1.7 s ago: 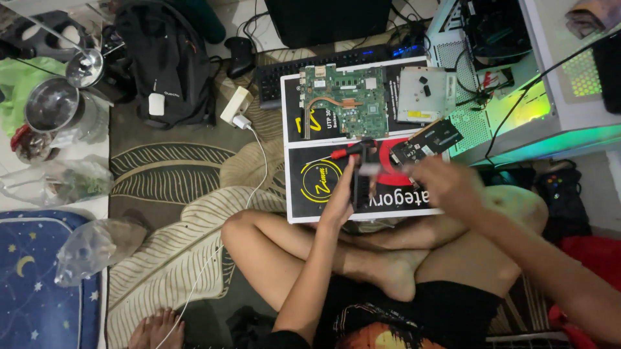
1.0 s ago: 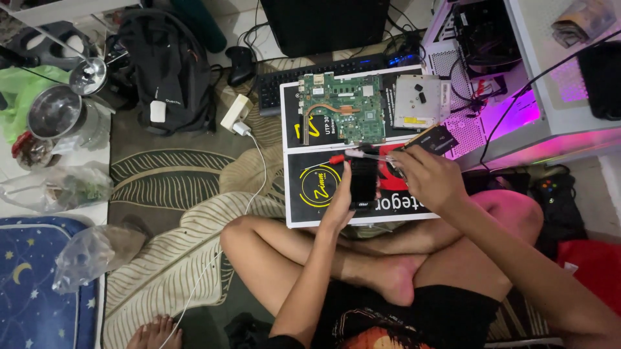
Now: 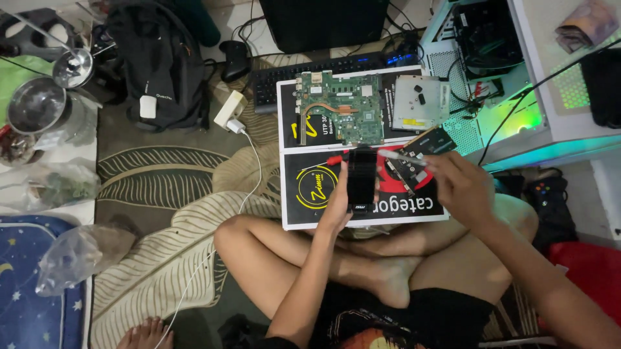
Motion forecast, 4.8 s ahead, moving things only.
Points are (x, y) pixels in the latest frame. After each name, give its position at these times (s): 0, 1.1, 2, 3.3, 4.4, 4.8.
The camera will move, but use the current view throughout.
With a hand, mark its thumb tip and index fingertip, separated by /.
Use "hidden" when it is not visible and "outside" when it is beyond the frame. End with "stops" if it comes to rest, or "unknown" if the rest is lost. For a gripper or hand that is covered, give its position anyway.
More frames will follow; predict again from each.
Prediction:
pink and white toothbrush: (415, 162) (399, 163) (407, 166) (387, 172) (399, 175) (381, 179)
left hand: (342, 157)/(373, 172) (346, 156)/(373, 174) (345, 157)/(374, 172) (345, 157)/(371, 171) (347, 153)/(371, 158) (349, 160)/(375, 170)
right hand: (428, 166)/(423, 162) (415, 168)/(413, 165) (423, 170)/(417, 164) (410, 173)/(397, 171) (420, 177)/(413, 176) (400, 180)/(389, 180)

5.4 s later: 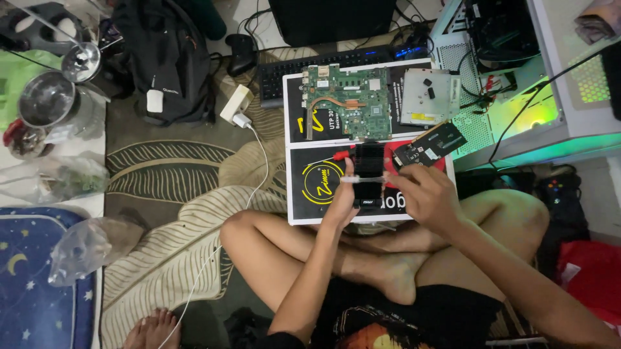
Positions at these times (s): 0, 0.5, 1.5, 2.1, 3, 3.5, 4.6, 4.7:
pink and white toothbrush: (380, 179) (398, 178) (395, 183) (403, 183) (385, 189) (398, 188) (394, 200) (383, 196)
right hand: (404, 179)/(390, 180) (419, 180)/(408, 174) (418, 184)/(406, 184) (424, 188)/(410, 182) (406, 191)/(396, 190) (418, 190)/(409, 188) (419, 200)/(407, 198) (406, 199)/(395, 196)

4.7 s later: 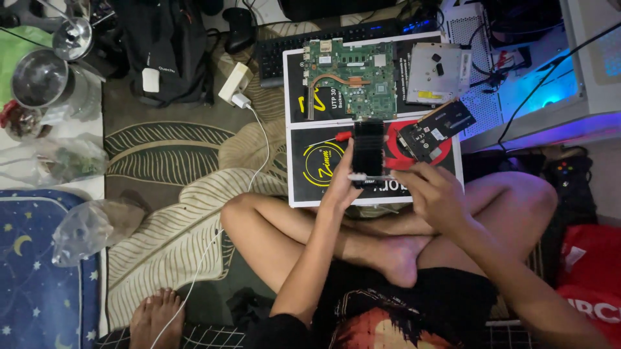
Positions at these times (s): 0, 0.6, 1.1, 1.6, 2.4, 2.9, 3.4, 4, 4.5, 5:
black finned heatsink: (368, 153) (366, 153) (357, 155) (361, 155) (374, 159) (357, 160) (357, 163) (356, 163) (352, 144) (362, 156)
pink and white toothbrush: (386, 177) (407, 198) (424, 187) (403, 186) (427, 160) (384, 183) (386, 172) (385, 166) (410, 147) (388, 176)
left hand: (351, 137)/(374, 137) (344, 139)/(371, 141) (329, 143)/(364, 131) (330, 148)/(363, 143) (363, 142)/(371, 141) (348, 141)/(365, 149) (349, 144)/(365, 150) (348, 145)/(364, 145) (368, 156)/(345, 128) (379, 162)/(371, 144)
right hand: (409, 181)/(398, 178) (425, 211)/(417, 203) (434, 204)/(431, 199) (410, 201)/(407, 200) (436, 174)/(432, 160) (414, 184)/(403, 181) (424, 184)/(397, 168) (423, 170)/(395, 159) (419, 174)/(415, 158) (398, 202)/(397, 187)

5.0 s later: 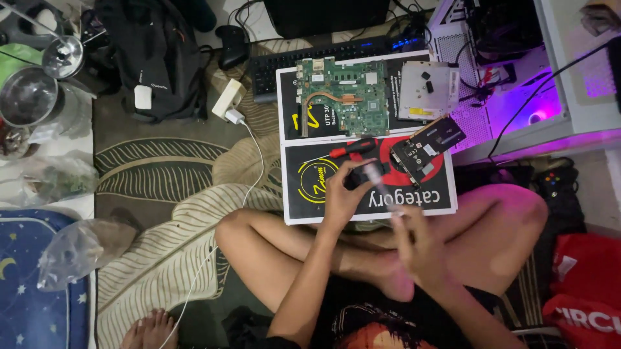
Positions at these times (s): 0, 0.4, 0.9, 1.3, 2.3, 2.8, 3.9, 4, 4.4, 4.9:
black finned heatsink: (361, 176) (365, 176) (367, 163) (366, 164) (367, 165) (370, 163) (366, 161) (371, 160) (363, 157) (367, 157)
pink and white toothbrush: (387, 197) (396, 191) (411, 182) (403, 167) (399, 171) (395, 190) (403, 173) (420, 157) (384, 180) (388, 179)
left hand: (378, 183)/(370, 165) (379, 184)/(368, 167) (381, 177)/(363, 163) (376, 174)/(363, 160) (371, 175)/(361, 153) (372, 175)/(360, 153) (374, 174)/(362, 154) (372, 174)/(361, 157) (332, 158)/(351, 154) (332, 158)/(350, 152)
right hand: (398, 223)/(397, 208) (403, 217)/(405, 205) (418, 205)/(418, 194) (418, 188)/(415, 178) (406, 200)/(403, 190) (406, 206)/(402, 195) (417, 197)/(413, 187) (430, 179)/(426, 169) (399, 198)/(391, 185) (403, 192)/(398, 182)

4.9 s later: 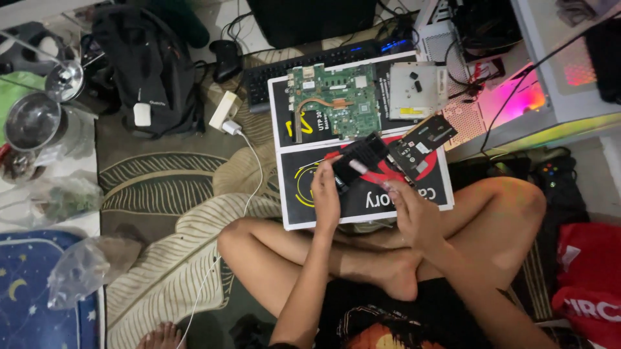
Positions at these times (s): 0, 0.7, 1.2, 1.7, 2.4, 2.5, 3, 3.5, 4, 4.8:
black finned heatsink: (358, 161) (352, 153) (350, 156) (332, 170) (352, 172) (349, 177) (354, 182) (368, 186) stops
pink and white toothbrush: (381, 181) (398, 151) (399, 154) (405, 153) (407, 152) (406, 151) (414, 147) (397, 192) (396, 208) (402, 196)
left hand: (324, 165)/(342, 158) (362, 175)/(343, 147) (362, 177)/(342, 149) (347, 178)/(330, 158) (345, 174)/(352, 152) (337, 177)/(350, 157) (376, 189)/(361, 167) (373, 190)/(375, 169) (370, 198)/(375, 171) (370, 199)/(376, 172)
right hand: (397, 193)/(392, 184) (411, 172)/(409, 160) (409, 172)/(408, 159) (413, 170)/(412, 158) (415, 169)/(414, 156) (415, 169)/(415, 156) (420, 167)/(418, 156) (415, 215)/(409, 196) (422, 238)/(405, 211) (424, 233)/(407, 206)

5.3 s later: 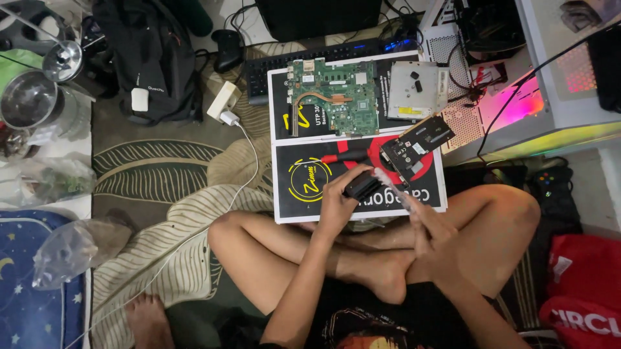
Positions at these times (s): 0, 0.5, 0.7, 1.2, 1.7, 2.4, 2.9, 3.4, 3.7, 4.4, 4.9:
black finned heatsink: (362, 186) (360, 184) (361, 183) (361, 180) (358, 179) (339, 184) (339, 188) (337, 189) (337, 189) (340, 185) (342, 187)
pink and white toothbrush: (397, 193) (392, 193) (394, 193) (389, 198) (395, 188) (365, 188) (373, 180) (376, 172) (372, 173) (364, 207) (389, 153)
left hand: (360, 199)/(369, 169) (363, 193)/(369, 167) (362, 194)/(370, 165) (357, 196)/(367, 163) (364, 190)/(357, 165) (333, 161)/(340, 157) (329, 165)/(344, 162) (329, 165)/(345, 163) (328, 165)/(343, 168) (332, 160)/(336, 158) (332, 165)/(338, 162)
right hand: (412, 229)/(398, 205) (407, 228)/(398, 201) (409, 229)/(398, 203) (406, 229)/(397, 204) (426, 219)/(422, 216) (398, 191)/(369, 182) (405, 186)/(377, 175) (405, 193)/(379, 179) (403, 189)/(382, 176) (390, 212)/(371, 197) (420, 169)/(389, 155)

